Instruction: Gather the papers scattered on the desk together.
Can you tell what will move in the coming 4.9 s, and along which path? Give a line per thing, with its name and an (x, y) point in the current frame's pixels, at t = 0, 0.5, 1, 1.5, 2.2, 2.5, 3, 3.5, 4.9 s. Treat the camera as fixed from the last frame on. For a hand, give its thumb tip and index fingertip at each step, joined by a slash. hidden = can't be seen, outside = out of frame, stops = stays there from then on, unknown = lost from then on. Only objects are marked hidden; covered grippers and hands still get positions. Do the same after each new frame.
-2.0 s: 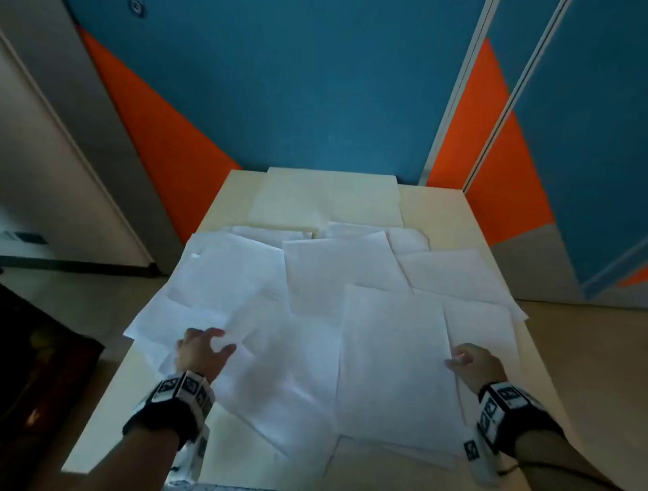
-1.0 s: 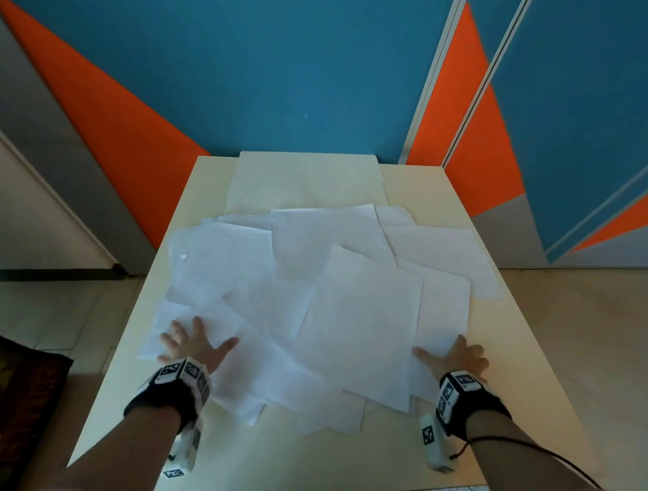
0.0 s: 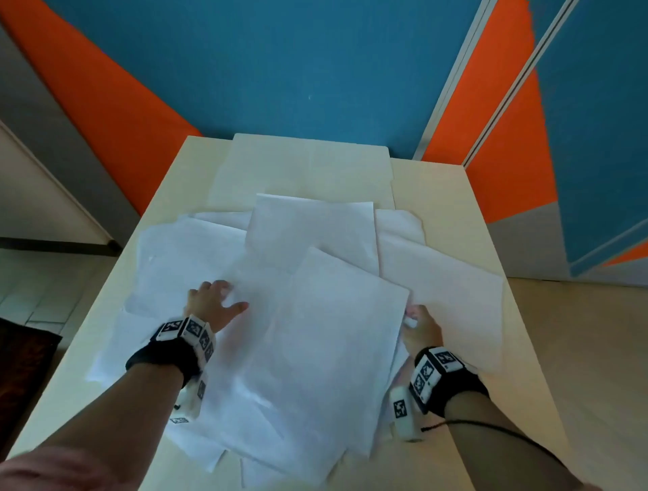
stack of white papers: (309, 324) (301, 327) (313, 322) (300, 330) (289, 330) (283, 334) (291, 350) (283, 349) (288, 342)
left hand: (245, 304)/(226, 289) (264, 296)/(244, 291) (223, 245)/(224, 247) (238, 252)/(215, 231) (268, 334)/(209, 296) (255, 341)/(199, 320) (235, 342)/(219, 340) (235, 331)/(219, 331) (229, 283)/(216, 243)
right hand: (402, 323)/(407, 314) (378, 328)/(391, 310) (395, 323)/(405, 294) (376, 314)/(388, 278) (419, 308)/(429, 305) (420, 325)/(451, 301) (443, 374)/(456, 365) (435, 339)/(427, 353) (362, 375)/(389, 360)

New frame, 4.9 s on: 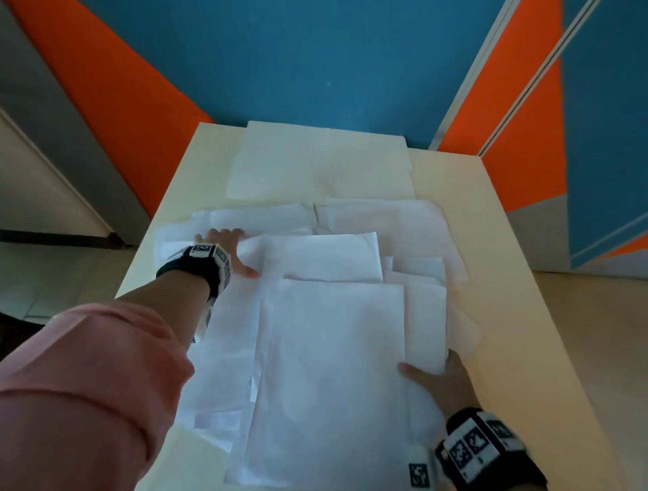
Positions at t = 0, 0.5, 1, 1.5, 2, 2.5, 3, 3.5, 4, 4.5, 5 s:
stack of white papers: (319, 334) (315, 333) (315, 337) (315, 332) (314, 335) (319, 329) (315, 327) (324, 324) (328, 325) (329, 328) (336, 331)
left hand: (255, 274)/(238, 234) (226, 320)/(194, 284) (177, 305)/(158, 299) (199, 296)/(178, 293) (273, 324)/(260, 309) (282, 337)/(256, 316) (277, 331)/(259, 316) (282, 322)/(261, 314) (279, 311)/(254, 300) (222, 302)/(206, 299) (278, 315)/(202, 290)
right hand: (399, 365)/(423, 350) (414, 346)/(436, 344) (428, 371)/(437, 360) (416, 370)/(419, 353) (403, 335)/(403, 333) (441, 322)/(432, 322) (434, 337)/(441, 320) (443, 368)/(439, 366) (439, 302)/(419, 321) (401, 331)/(403, 322) (440, 271)/(438, 265)

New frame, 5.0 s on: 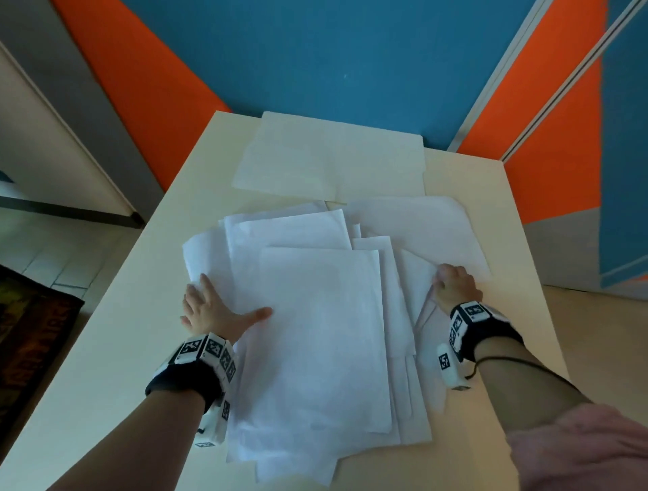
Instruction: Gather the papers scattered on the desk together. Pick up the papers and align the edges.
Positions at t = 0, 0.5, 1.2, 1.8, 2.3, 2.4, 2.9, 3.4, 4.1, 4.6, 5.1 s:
stack of white papers: (324, 329) (321, 332) (318, 333) (307, 328) (301, 329) (304, 328) (311, 318) (302, 330) (346, 123) (332, 177) (328, 194)
single white paper sheet: hidden hidden hidden hidden hidden hidden hidden hidden (555, 125) (487, 181) (478, 200)
left hand: (267, 308)/(196, 276) (268, 316)/(196, 278) (258, 313)/(207, 302) (211, 308)/(190, 298) (224, 319)/(196, 318) (223, 301)/(194, 316) (269, 298)/(241, 283) (260, 330)/(262, 313) (290, 209)/(282, 197) (285, 256)/(284, 216) (274, 263)/(281, 217)
right hand: (440, 279)/(439, 272) (450, 303)/(471, 287) (422, 316)/(430, 322) (431, 344)/(446, 338) (417, 354)/(450, 351) (410, 330)/(444, 337) (369, 303)/(408, 296) (351, 330)/(366, 320) (424, 209)/(444, 204) (405, 255)/(428, 229) (455, 282)/(433, 222)

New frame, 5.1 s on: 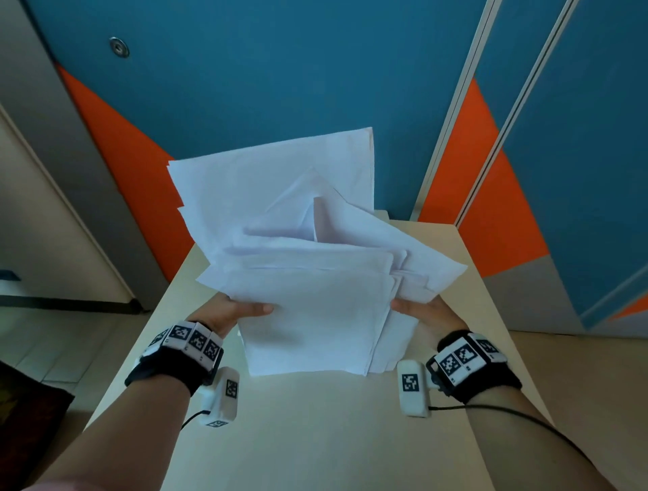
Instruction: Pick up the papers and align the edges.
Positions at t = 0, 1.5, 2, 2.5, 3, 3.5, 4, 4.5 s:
stack of white papers: (309, 263) (304, 273) (299, 274) (306, 269) (297, 258) (285, 249) (312, 276) (314, 273)
single white paper sheet: (410, 258) (504, 269) (432, 272) (450, 287) (480, 363) (354, 314) (336, 322) (334, 328)
left hand: (273, 316)/(276, 284) (277, 315)/(275, 305) (273, 311)/(274, 299) (283, 302)/(267, 299) (268, 285)/(248, 289) (267, 289)/(255, 293) (270, 313)/(267, 307) (277, 306)/(275, 298)
right hand: (399, 314)/(387, 277) (617, 260)/(602, 254) (507, 230)/(494, 227) (533, 254)/(512, 238) (519, 281)/(498, 266) (424, 248)/(420, 235) (375, 275)/(412, 239) (376, 285)/(381, 261)

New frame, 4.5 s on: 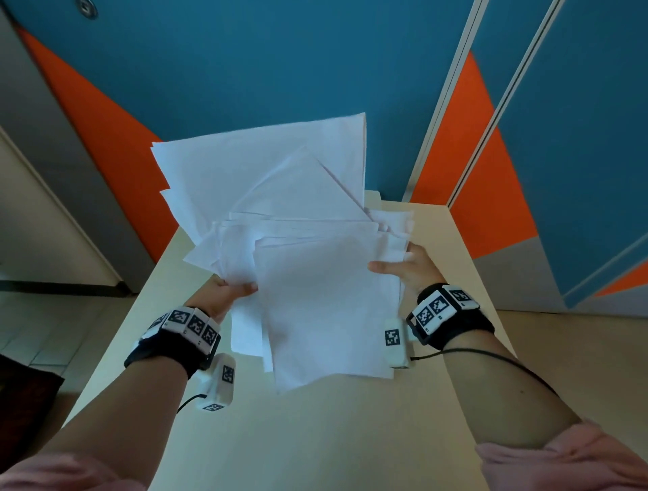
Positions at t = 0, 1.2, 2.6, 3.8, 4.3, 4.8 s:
stack of white papers: (304, 253) (306, 253) (316, 219) (307, 220) (316, 233) (318, 215)
single white paper sheet: (324, 309) (335, 297) hidden hidden hidden hidden
left hand: (265, 287)/(263, 280) (281, 284)/(271, 278) (274, 247)/(272, 245) (270, 231)/(265, 234) (268, 242)/(255, 248) (284, 248)/(275, 232)
right hand: (367, 266)/(372, 241) (357, 284)/(379, 267) (404, 241)/(393, 236) (366, 310)/(382, 240) (367, 256)/(377, 231) (368, 250)/(380, 239)

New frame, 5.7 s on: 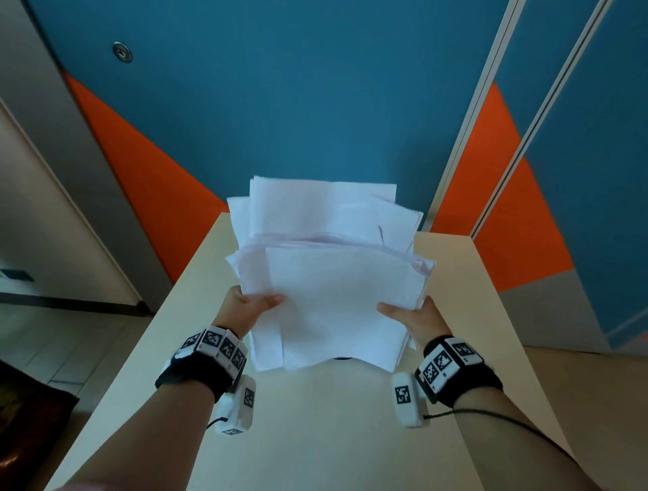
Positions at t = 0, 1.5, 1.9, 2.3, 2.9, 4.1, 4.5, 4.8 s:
stack of white papers: (329, 278) (301, 272) (333, 309) (331, 312) (330, 321) (348, 371) (353, 295) (342, 291)
left hand: (285, 298)/(277, 292) (266, 315)/(281, 314) (225, 318)/(226, 292) (243, 335)/(244, 319) (249, 331)/(252, 311) (307, 358)/(295, 349) (285, 319)/(278, 293) (268, 309)/(267, 292)
right hand: (372, 303)/(383, 291) (355, 310)/(363, 300) (396, 299)/(411, 280) (399, 315)/(405, 298) (385, 313)/(399, 310) (405, 350)/(409, 347) (417, 296)/(428, 261) (402, 322)/(413, 288)

